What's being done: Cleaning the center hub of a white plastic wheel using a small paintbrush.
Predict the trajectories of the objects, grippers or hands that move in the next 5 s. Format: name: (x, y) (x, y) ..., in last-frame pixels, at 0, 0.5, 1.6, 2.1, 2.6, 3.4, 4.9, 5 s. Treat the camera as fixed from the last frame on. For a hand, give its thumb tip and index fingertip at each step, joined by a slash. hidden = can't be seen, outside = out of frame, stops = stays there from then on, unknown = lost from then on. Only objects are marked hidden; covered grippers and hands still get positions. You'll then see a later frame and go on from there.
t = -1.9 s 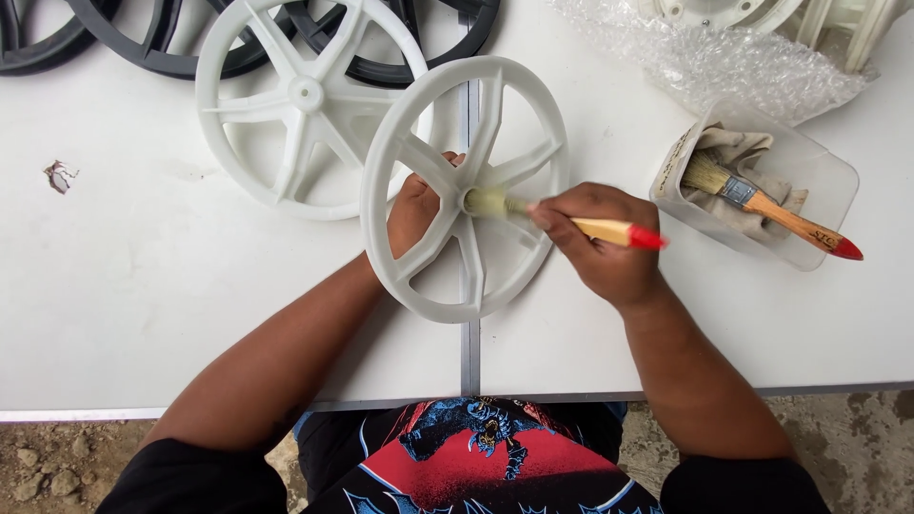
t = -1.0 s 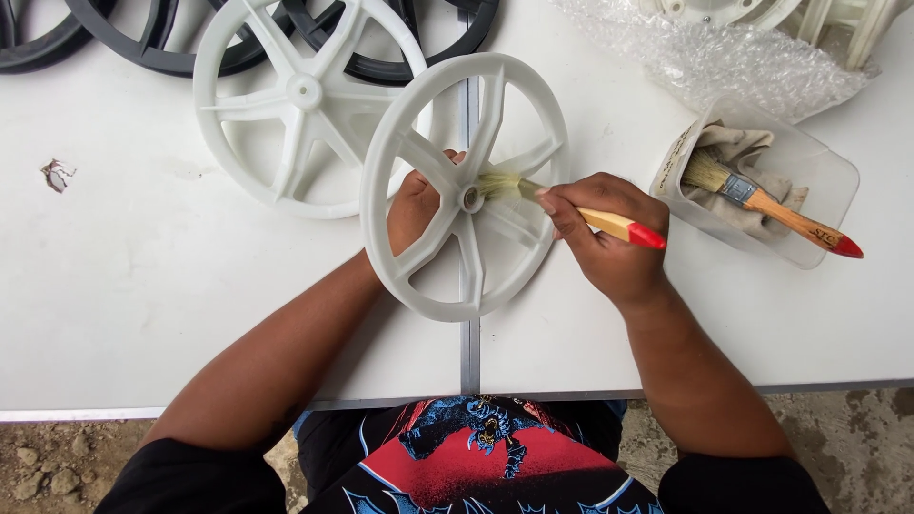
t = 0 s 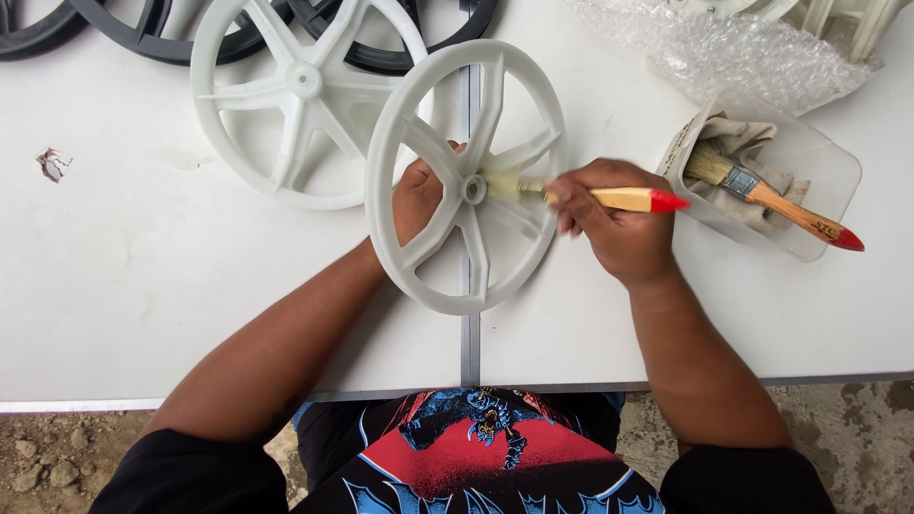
red-tipped pale wooden paintbrush: (586, 196) (587, 183) (590, 181) (588, 174) (585, 172) (589, 183) (589, 182) (581, 186)
right hand: (561, 175)/(557, 189) (562, 177)/(557, 196) (569, 172)/(560, 189) (579, 152)/(561, 163) (587, 149)/(571, 163) (580, 164)/(564, 175) (577, 156)/(559, 173) (572, 159)/(553, 176)

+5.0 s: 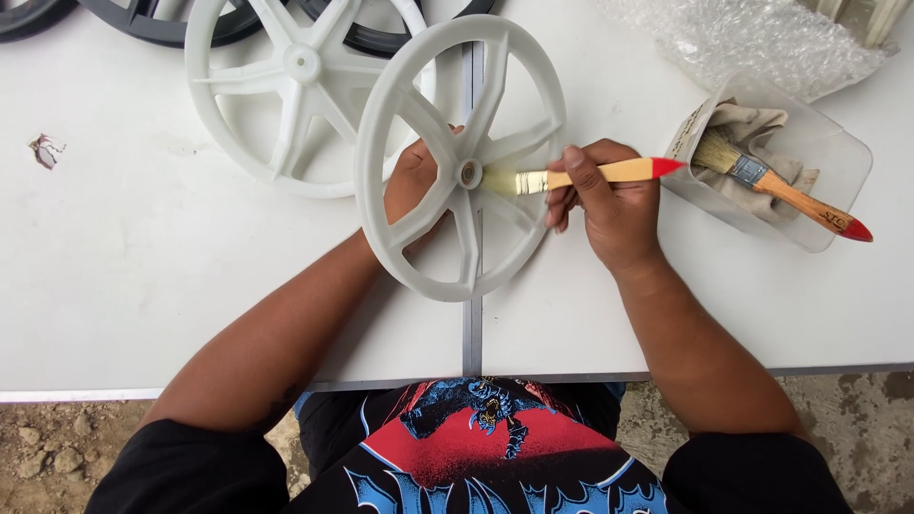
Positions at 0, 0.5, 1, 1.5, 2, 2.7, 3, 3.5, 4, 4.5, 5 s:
red-tipped pale wooden paintbrush: (583, 176) (582, 179) (586, 176) (588, 189) (588, 184) (594, 174) (588, 176) (584, 195) (569, 227) (552, 192) (538, 207)
right hand: (573, 148)/(554, 165) (575, 147)/(558, 165) (578, 148)/(560, 164) (579, 162)/(564, 180) (585, 163)/(565, 173) (586, 162)/(562, 167) (580, 165)/(553, 172) (562, 186)/(545, 186) (546, 211)/(528, 220) (543, 200)/(527, 180) (514, 222)/(509, 187)

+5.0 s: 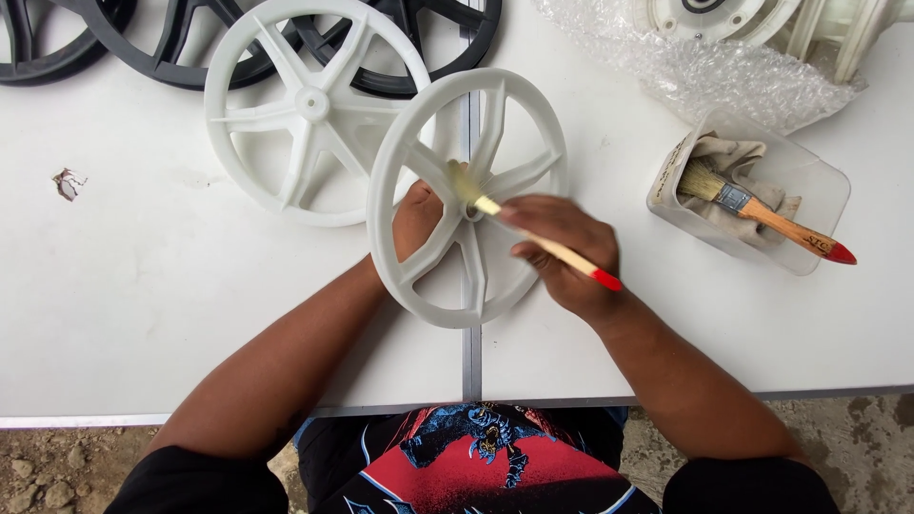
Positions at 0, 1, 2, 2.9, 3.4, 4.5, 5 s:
red-tipped pale wooden paintbrush: (534, 233) (561, 201) (589, 196) (547, 227) (580, 224) (565, 239) (565, 224)
right hand: (512, 247)/(507, 215) (542, 198)/(536, 184) (563, 183)/(557, 171) (519, 225)/(524, 207) (548, 221)/(567, 231) (534, 235)/(532, 220) (535, 226)/(532, 218)

